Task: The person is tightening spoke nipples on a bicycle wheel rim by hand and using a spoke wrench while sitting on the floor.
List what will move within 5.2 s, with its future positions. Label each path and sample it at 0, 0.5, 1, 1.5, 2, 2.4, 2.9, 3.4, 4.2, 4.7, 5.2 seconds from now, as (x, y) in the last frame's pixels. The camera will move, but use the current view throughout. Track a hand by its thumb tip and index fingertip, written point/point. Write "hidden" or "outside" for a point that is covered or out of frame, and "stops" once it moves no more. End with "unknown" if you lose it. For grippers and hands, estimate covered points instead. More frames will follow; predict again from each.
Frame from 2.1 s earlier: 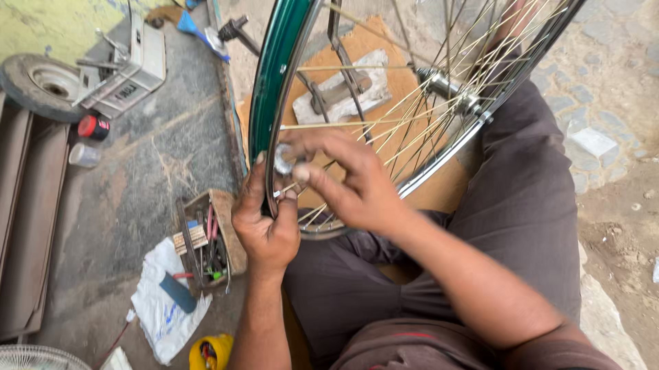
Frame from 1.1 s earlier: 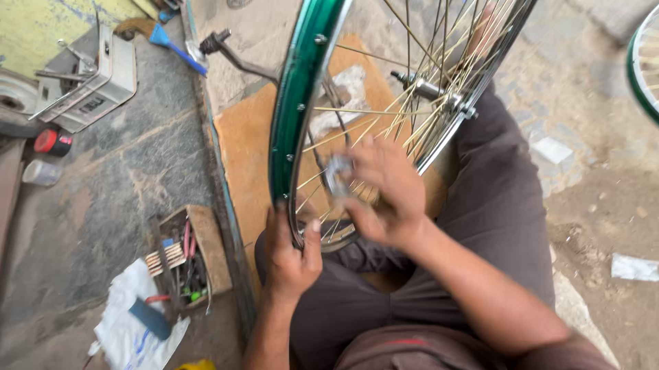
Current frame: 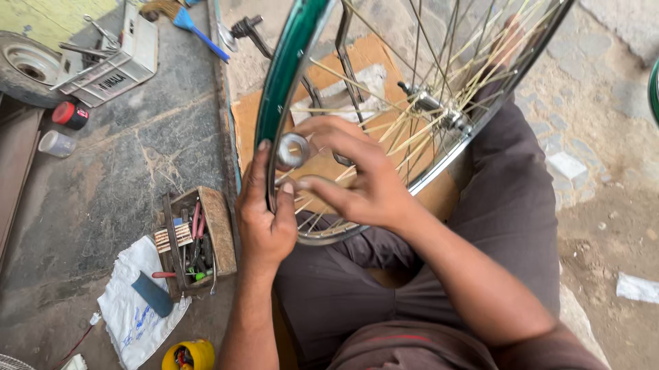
green-rimmed bicycle wheel: (417, 105) (417, 90) (419, 98) (418, 106) (424, 103) (427, 108) (427, 96) (442, 102) (422, 100) (431, 130) (426, 111)
round metal spoke wrench: (292, 151) (300, 146) (304, 151) (295, 160) (301, 157) (299, 159) (320, 145) (356, 143) (300, 148) (311, 166) (307, 163)
left hand: (287, 183)/(267, 139) (286, 183)/(267, 141) (287, 185)/(270, 142) (288, 192)/(268, 152) (289, 189)/(270, 150) (287, 191)/(270, 155) (301, 180)/(290, 135) (317, 202)/(301, 166) (284, 192)/(274, 148) (294, 194)/(291, 153) (287, 193)/(282, 156)
right hand: (304, 185)/(303, 133) (306, 153)/(298, 123) (302, 165)/(291, 115) (302, 188)/(298, 142) (300, 166)/(297, 134) (307, 183)/(298, 136) (311, 182)/(323, 137) (347, 158)/(347, 128) (313, 155)/(300, 117) (308, 168)/(298, 138) (304, 187)/(294, 144)

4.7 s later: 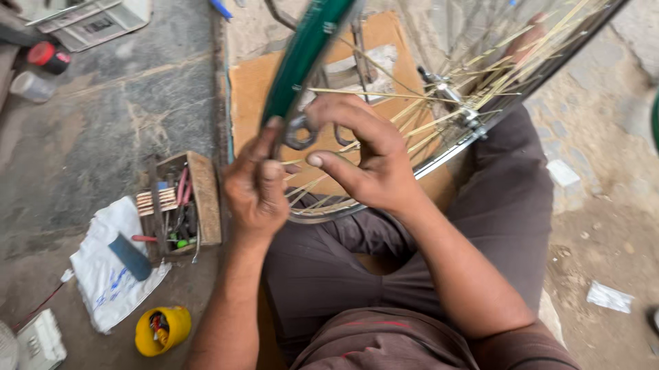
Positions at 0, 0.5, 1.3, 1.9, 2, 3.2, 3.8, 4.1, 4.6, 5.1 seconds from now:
green-rimmed bicycle wheel: (435, 101) (432, 79) (440, 79) (446, 78) (440, 77) (443, 73) (428, 78) (430, 80) (441, 77) (433, 55)
round metal spoke wrench: (300, 133) (297, 127) (303, 127) (289, 124) (286, 124) (294, 134) (285, 122) (282, 124) (294, 123) (371, 64)
left hand: (281, 161)/(279, 116) (273, 160)/(269, 118) (277, 169)/(274, 125) (265, 167)/(260, 119) (262, 165)/(256, 119) (267, 165)/(264, 121) (268, 158)/(263, 118) (264, 153)/(260, 113) (271, 154)/(266, 114) (296, 166)/(275, 127)
right hand: (296, 134)/(288, 99) (292, 155)/(285, 104) (303, 155)/(299, 108) (295, 131)/(283, 120) (283, 140)/(268, 114) (282, 117)/(303, 111) (296, 143)/(291, 105) (283, 150)/(274, 91) (305, 149)/(297, 110) (364, 84)/(380, 56)

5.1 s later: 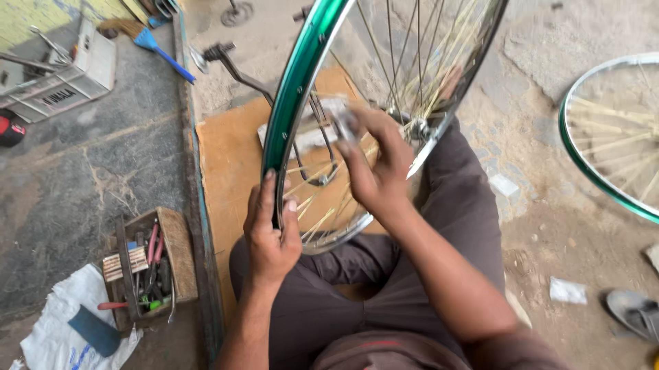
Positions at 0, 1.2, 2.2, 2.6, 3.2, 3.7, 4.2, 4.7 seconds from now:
green-rimmed bicycle wheel: (391, 119) (395, 121) (396, 123) (404, 123) (396, 122) (407, 122) (407, 122) (396, 123)
round metal spoke wrench: (346, 126) (304, 174) (296, 178) (302, 177) (293, 175) (318, 171) (317, 155) (283, 168)
left hand: (291, 211)/(273, 178) (287, 205)/(270, 169) (287, 205)/(273, 173) (287, 202)/(272, 172) (285, 202)/(269, 168) (292, 200)/(290, 153) (296, 204)/(284, 170) (277, 197)/(268, 153)
right hand: (342, 141)/(352, 121) (299, 193)/(300, 147) (300, 196)/(291, 159) (311, 205)/(314, 183) (298, 193)/(296, 169) (305, 157)/(320, 143) (325, 165)/(319, 151) (288, 161)/(278, 157)

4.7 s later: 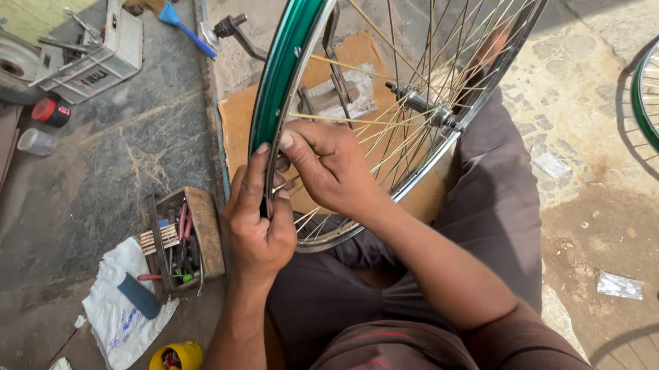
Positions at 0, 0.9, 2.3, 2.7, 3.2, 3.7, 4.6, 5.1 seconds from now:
right hand: (287, 154)/(277, 149) (291, 169)/(289, 153) (295, 163)/(288, 135) (281, 185)/(280, 138) (294, 178)/(293, 151) (292, 199)/(283, 149) (289, 143)/(288, 147) (291, 172)/(281, 128)

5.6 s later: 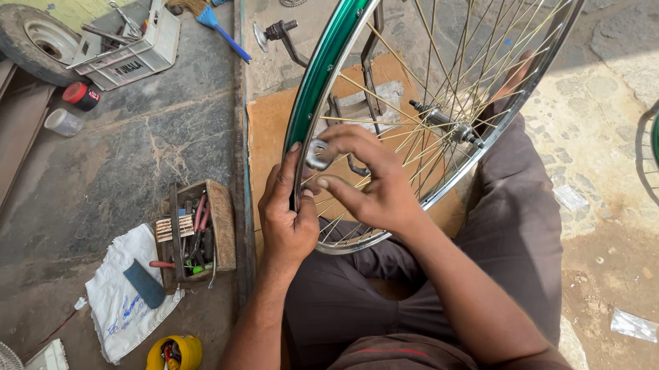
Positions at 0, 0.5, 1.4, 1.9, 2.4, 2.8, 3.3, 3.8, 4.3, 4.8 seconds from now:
green-rimmed bicycle wheel: (430, 121) (431, 111) (429, 119) (432, 114) (433, 106) (433, 106) (442, 101) (437, 126) (420, 116) (414, 116)
round metal spoke wrench: (318, 155) (322, 149) (315, 150) (316, 154) (321, 152) (318, 157) (346, 136) (308, 151) (303, 142) (305, 141)
left hand: (301, 191)/(296, 142) (302, 187)/(300, 138) (299, 189)/(292, 142) (302, 195)/(293, 150) (304, 192)/(296, 146) (302, 194)/(297, 149) (333, 201)/(307, 159) (298, 190)/(289, 141) (294, 188)/(272, 143) (289, 190)/(266, 151)
right hand: (326, 188)/(331, 161) (323, 150)/(326, 130) (309, 188)/(314, 143) (312, 175)/(315, 135) (317, 166)/(323, 141) (305, 168)/(317, 123) (344, 167)/(354, 134) (315, 146)/(310, 141) (305, 164)/(312, 108) (303, 166)/(307, 112)

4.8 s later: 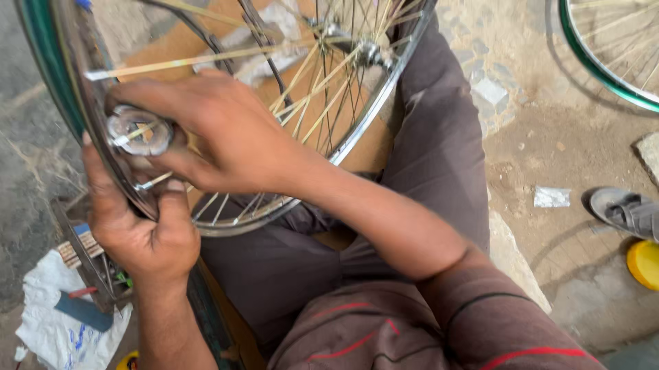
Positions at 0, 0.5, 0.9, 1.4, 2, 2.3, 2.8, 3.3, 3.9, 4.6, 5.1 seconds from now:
green-rimmed bicycle wheel: (293, 57) (302, 53) (312, 56) (303, 50) (283, 89) (288, 92) (307, 64) (306, 56) (316, 61) (302, 72) (295, 69)
round metal spoke wrench: (139, 131) (146, 141) (157, 154) (157, 143) (157, 154) (161, 149) (169, 161) (181, 157) (178, 165) (195, 148) (189, 158)
left hand: (169, 188)/(98, 154) (169, 187)/(107, 156) (179, 192)/(123, 154) (181, 198)/(123, 159) (179, 197)/(122, 166) (182, 191)/(128, 175) (179, 192)/(132, 156) (191, 197)/(141, 160) (196, 203)/(147, 163) (192, 198)/(137, 150) (203, 201)/(152, 155)
right hand: (154, 162)/(119, 90) (149, 161)/(120, 85) (167, 152)/(167, 157) (165, 168)/(139, 119) (180, 175)/(145, 121) (149, 144)/(117, 74) (193, 190)/(165, 146) (203, 183)/(182, 152) (168, 162)/(178, 146) (192, 128)/(191, 133) (196, 185)/(189, 117)

